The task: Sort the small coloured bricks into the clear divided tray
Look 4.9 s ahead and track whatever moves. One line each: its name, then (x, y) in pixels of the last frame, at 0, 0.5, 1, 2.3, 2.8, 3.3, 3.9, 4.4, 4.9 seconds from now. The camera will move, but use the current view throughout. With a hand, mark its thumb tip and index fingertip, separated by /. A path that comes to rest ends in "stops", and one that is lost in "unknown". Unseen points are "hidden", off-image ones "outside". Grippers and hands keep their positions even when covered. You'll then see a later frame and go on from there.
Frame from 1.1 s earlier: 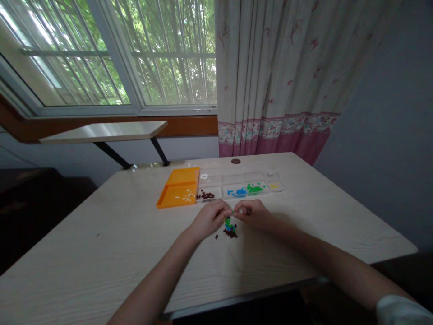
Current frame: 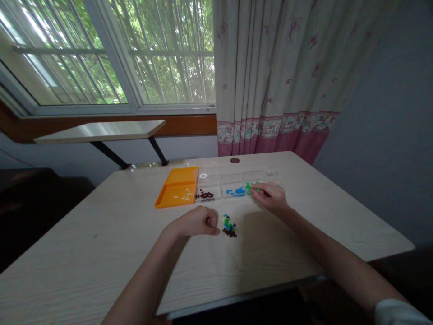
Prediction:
small brown brick: hidden hidden hidden (230, 208) (227, 206) (219, 196) (219, 195) (217, 195) (205, 191)
left hand: (219, 234)/(211, 231) (214, 229)/(208, 229) (213, 227)/(215, 228) (231, 212)/(229, 211) (223, 209)/(226, 208) (217, 199)/(218, 196) (217, 199)/(218, 196) (216, 198)/(216, 195) (206, 193)/(204, 191)
right hand: (252, 190)/(251, 189) (258, 185)/(257, 185) (243, 200)/(241, 200) (232, 211)/(232, 211) (233, 215)/(230, 214) (231, 221)/(223, 221) (233, 220)/(224, 221) (236, 220)/(227, 220) (236, 220)/(227, 218)

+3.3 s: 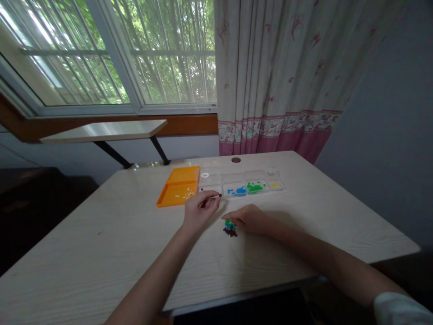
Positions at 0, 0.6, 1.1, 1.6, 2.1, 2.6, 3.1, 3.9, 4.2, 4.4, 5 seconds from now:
small brown brick: (220, 195) (220, 195) (218, 194) (207, 190) hidden hidden hidden hidden hidden hidden hidden
small white brick: hidden hidden hidden hidden (232, 212) (232, 207) (232, 205) (221, 195) (219, 194) (202, 186) hidden
left hand: (219, 199)/(219, 196) (218, 198)/(219, 195) (217, 197)/(217, 194) (207, 192)/(206, 191) (221, 207)/(225, 207) (231, 211)/(231, 209) (230, 209)/(230, 207) (220, 200)/(219, 197) (218, 199)/(218, 196) (202, 190)/(201, 188) (185, 191)/(181, 191)
right hand: (233, 220)/(224, 220) (234, 220)/(225, 220) (237, 219)/(228, 219) (237, 219)/(228, 218) (234, 215)/(234, 213) (232, 208)/(232, 208) (232, 206)/(232, 206) (235, 216)/(231, 215) stops

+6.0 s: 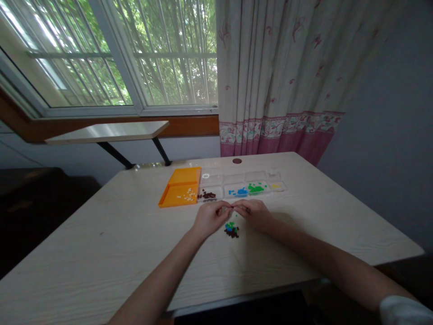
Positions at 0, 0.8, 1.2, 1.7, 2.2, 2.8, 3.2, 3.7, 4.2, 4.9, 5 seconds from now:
small brown brick: (233, 207) (219, 194) (219, 194) (219, 194) (206, 192) hidden hidden hidden hidden hidden hidden
small light green brick: (236, 216) hidden hidden hidden (235, 211) (235, 206) (234, 205) (234, 206) (235, 204) (248, 192) (249, 192)
left hand: (230, 210)/(231, 208) (217, 199)/(218, 197) (218, 199)/(218, 196) (217, 199)/(217, 196) (204, 193)/(204, 191) (231, 208)/(232, 207) (231, 208)/(232, 207) (231, 209)/(232, 208) (231, 208)/(232, 207) (224, 215)/(226, 215) (223, 215)/(225, 216)
right hand: (235, 209)/(232, 206) (241, 214)/(239, 214) (240, 215)/(239, 215) (238, 217)/(237, 216) (238, 211)/(236, 212) (236, 206)/(235, 206) (236, 206)/(234, 206) (236, 208)/(235, 206) (238, 206)/(237, 205) (250, 194)/(248, 193) (251, 194)/(248, 193)

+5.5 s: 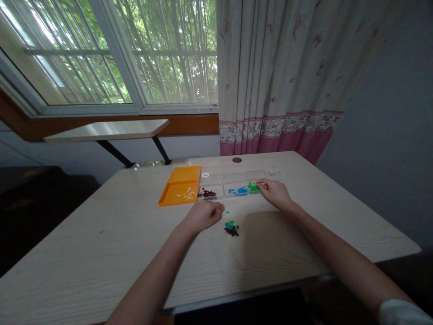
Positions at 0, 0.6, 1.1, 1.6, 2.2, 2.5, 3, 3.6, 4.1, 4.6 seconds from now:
small green brick: (223, 209) (227, 204) (233, 206) (240, 198) (249, 190) (251, 188) hidden hidden hidden hidden
small white brick: hidden hidden hidden hidden hidden hidden hidden (232, 209) (232, 206) (223, 196)
left hand: (219, 213)/(222, 213) (224, 207)/(226, 207) (234, 208)/(232, 208) (229, 209)/(229, 209) (227, 216)/(227, 217) (225, 216)/(226, 217) (226, 215)/(227, 216) (229, 213)/(230, 213) (229, 209)/(231, 208) (222, 199)/(222, 198)
right hand: (259, 185)/(257, 184) (242, 201)/(240, 200) (236, 209)/(235, 207) (242, 200)/(241, 199) (251, 192)/(250, 191) (253, 189)/(251, 187) (260, 183)/(258, 182) (235, 211)/(233, 208) (235, 209)/(234, 206) (235, 213)/(230, 207)

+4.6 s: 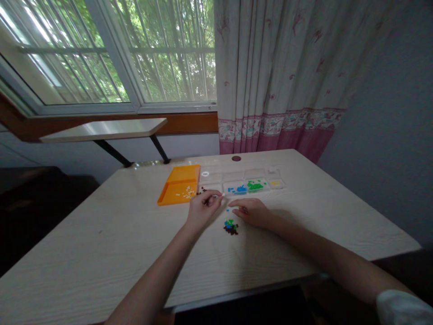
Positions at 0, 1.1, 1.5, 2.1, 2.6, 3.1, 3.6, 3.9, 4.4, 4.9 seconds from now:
small white brick: (223, 195) (191, 184) hidden hidden hidden hidden hidden hidden hidden hidden
small blue brick: (227, 211) hidden hidden (232, 206) (231, 204) (232, 206) (247, 190) stops
left hand: (221, 198)/(222, 197) (192, 185)/(190, 187) (190, 188)/(187, 190) (229, 209)/(229, 208) (228, 208)/(229, 207) (228, 210)/(229, 209) (223, 218)/(226, 219) (222, 227)/(225, 225) (223, 225)/(230, 224) (225, 223)/(227, 222)
right hand: (235, 211)/(230, 206) (236, 212)/(234, 213) (236, 208)/(235, 209) (235, 205)/(235, 207) (236, 206)/(233, 205) (235, 209)/(234, 206) (249, 192)/(247, 190) stops

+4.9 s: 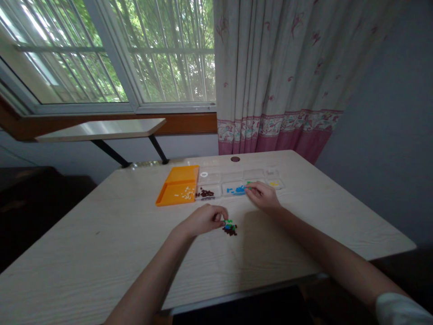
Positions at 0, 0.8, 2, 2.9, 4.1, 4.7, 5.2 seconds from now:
small green brick: (227, 218) (227, 209) (232, 204) (232, 204) (246, 191) (249, 189) hidden
left hand: (223, 224)/(226, 223) (226, 214)/(224, 214) (230, 208)/(230, 205) (228, 208)/(229, 204) (235, 236)/(241, 237) (234, 218)/(237, 220) (227, 204)/(231, 206)
right hand: (247, 189)/(245, 188) (241, 199)/(238, 198) (235, 209)/(233, 207) (237, 205)/(235, 204) (248, 194)/(246, 193) (251, 190)/(249, 189) (260, 180)/(259, 179)

